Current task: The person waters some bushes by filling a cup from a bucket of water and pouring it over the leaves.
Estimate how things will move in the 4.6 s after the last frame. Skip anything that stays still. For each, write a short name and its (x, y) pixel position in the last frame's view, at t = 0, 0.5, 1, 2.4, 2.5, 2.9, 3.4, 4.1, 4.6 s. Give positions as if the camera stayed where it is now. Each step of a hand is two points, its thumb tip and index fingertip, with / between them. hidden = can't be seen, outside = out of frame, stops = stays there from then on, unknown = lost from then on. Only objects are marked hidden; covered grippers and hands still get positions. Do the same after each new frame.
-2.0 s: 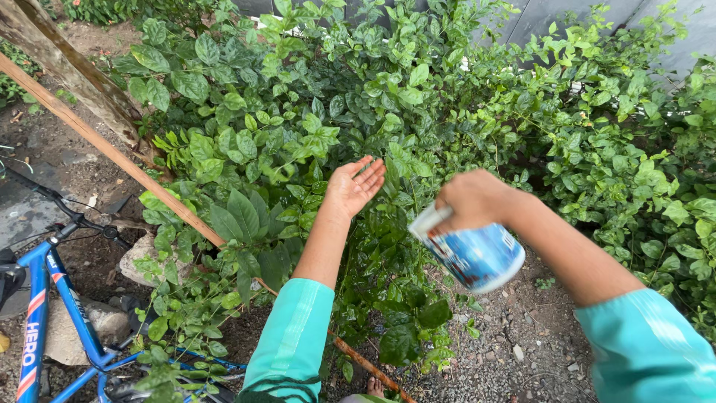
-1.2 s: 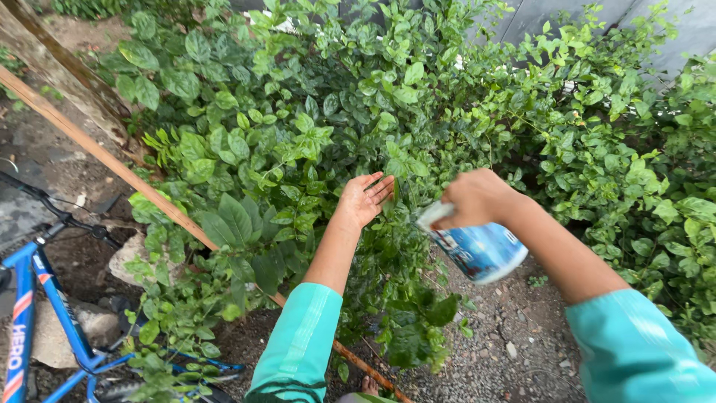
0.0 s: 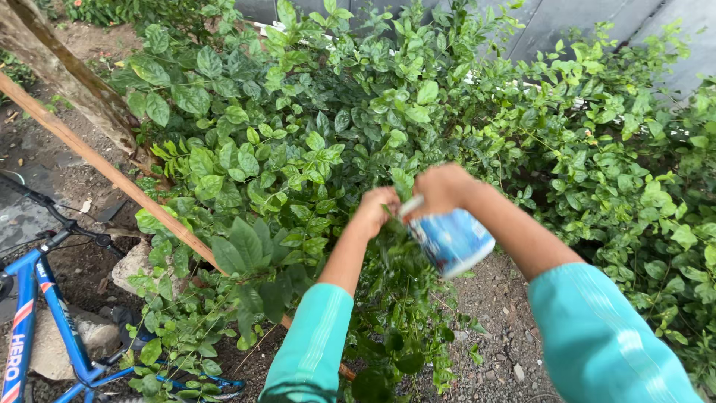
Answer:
blue and white plastic cup: (450, 236) (452, 216) (446, 228) outside (468, 7) (413, 165) (417, 213) (347, 376) outside
left hand: (397, 196)/(401, 189) (366, 156)/(374, 146) (374, 168)/(376, 166) (371, 39)/(387, 27) (374, 39)/(385, 33) (341, 183)/(325, 176) (337, 244)/(328, 224) (311, 329)/(315, 316) (332, 372)/(334, 359)
right hand: (407, 224)/(426, 203) (463, 226)/(478, 209) (407, 186)/(441, 182) (485, 13)/(452, 12) (510, 18)/(473, 17) (456, 133)/(448, 145) (471, 221)/(450, 215) (348, 395)/(365, 391) outside

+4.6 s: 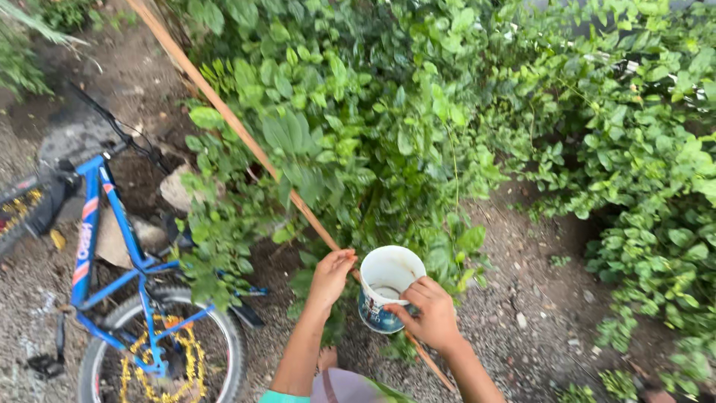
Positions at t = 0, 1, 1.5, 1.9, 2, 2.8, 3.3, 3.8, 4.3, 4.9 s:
blue and white plastic cup: (390, 289) (376, 353) outside outside outside outside outside outside outside outside
left hand: (350, 259)/(352, 252) (305, 341)/(311, 327) outside outside outside outside outside outside outside outside
right hand: (388, 309)/(403, 303) (380, 379)/(393, 368) outside outside outside outside outside outside outside outside

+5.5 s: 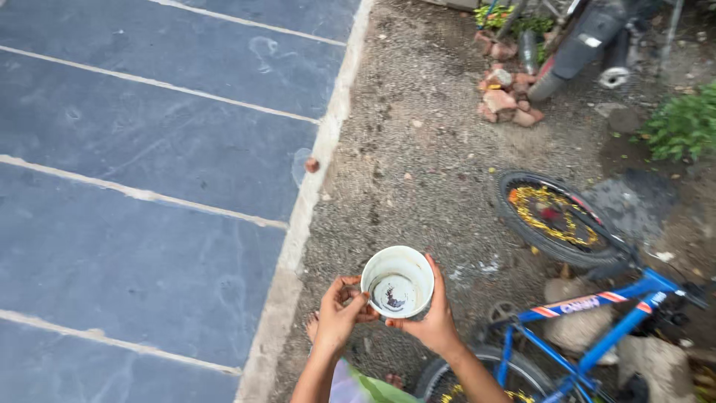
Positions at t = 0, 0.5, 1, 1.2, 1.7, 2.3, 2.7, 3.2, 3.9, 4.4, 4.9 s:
blue and white plastic cup: (397, 283) (318, 204) (320, 154) (340, 119) (382, 62) (386, 5) outside outside outside outside outside
left hand: (364, 295)/(360, 283) (290, 216)/(290, 207) (294, 169)/(296, 164) (316, 130)/(316, 126) (356, 75)/(356, 72) (363, 18)/(364, 19) outside outside outside outside outside
right hand: (386, 322)/(429, 256) (300, 232)/(342, 175) (305, 176)/(342, 125) (325, 133)/(361, 87) (368, 75)/(404, 34) (374, 8)/outside outside outside outside outside outside

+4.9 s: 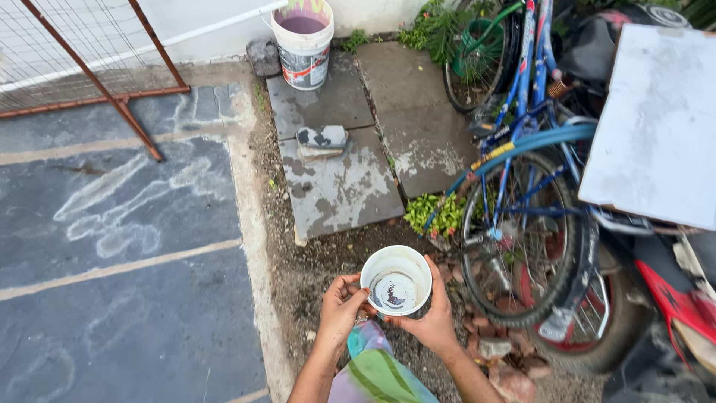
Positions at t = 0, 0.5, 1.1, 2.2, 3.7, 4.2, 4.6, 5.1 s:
blue and white plastic cup: (396, 282) (414, 166) (398, 72) outside outside (314, 37) (321, 54) (317, 48)
left hand: (364, 291)/(362, 279) (386, 177)/(383, 170) (375, 84)/(374, 83) outside (314, 8)/(311, 8) (295, 23)/(296, 26) (283, 36)/(282, 39) (295, 36)/(295, 38)
right hand: (385, 318)/(427, 258) (405, 191)/(442, 143) (389, 82)/(422, 50) outside outside (318, 43)/(321, 39) (315, 54)/(319, 50) (322, 52)/(324, 49)

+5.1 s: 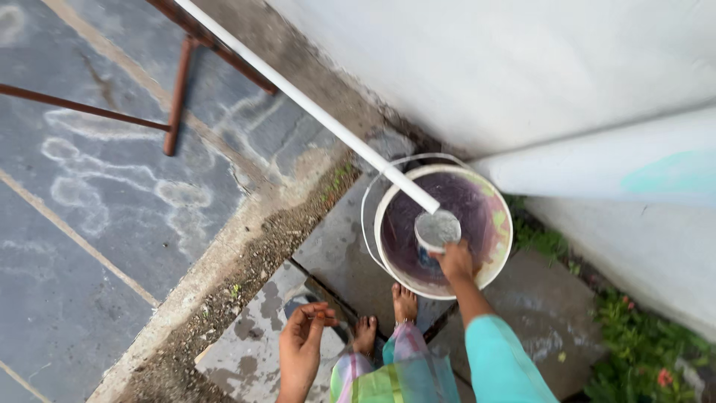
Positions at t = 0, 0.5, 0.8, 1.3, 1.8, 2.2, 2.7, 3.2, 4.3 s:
blue and white plastic cup: (436, 235) (467, 273) (477, 300) (498, 382) outside outside outside outside outside
left hand: (321, 316)/(325, 310) (339, 325)/(346, 316) (370, 325)/(377, 315) (419, 375)/(409, 347) outside/(392, 392) outside outside outside outside
right hand: (429, 254)/(443, 246) (462, 301)/(477, 295) (483, 333)/(495, 327) outside outside outside outside outside outside

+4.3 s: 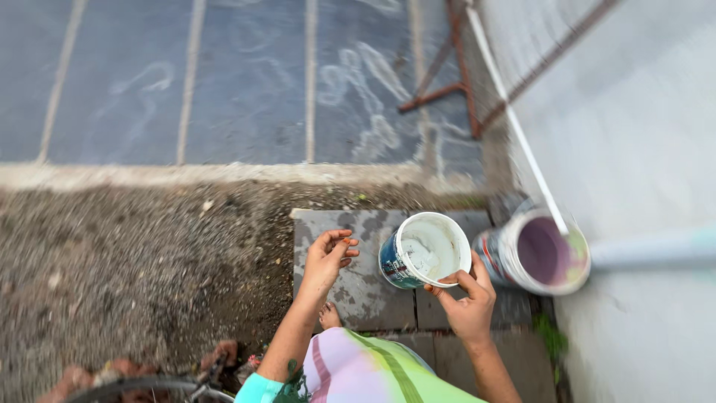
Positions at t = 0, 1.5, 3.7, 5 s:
blue and white plastic cup: (425, 251) (193, 83) outside outside
left hand: (345, 239)/(348, 234) (94, 124)/(53, 44) outside outside
right hand: (426, 286)/(442, 278) (221, 93)/(219, 79) outside outside

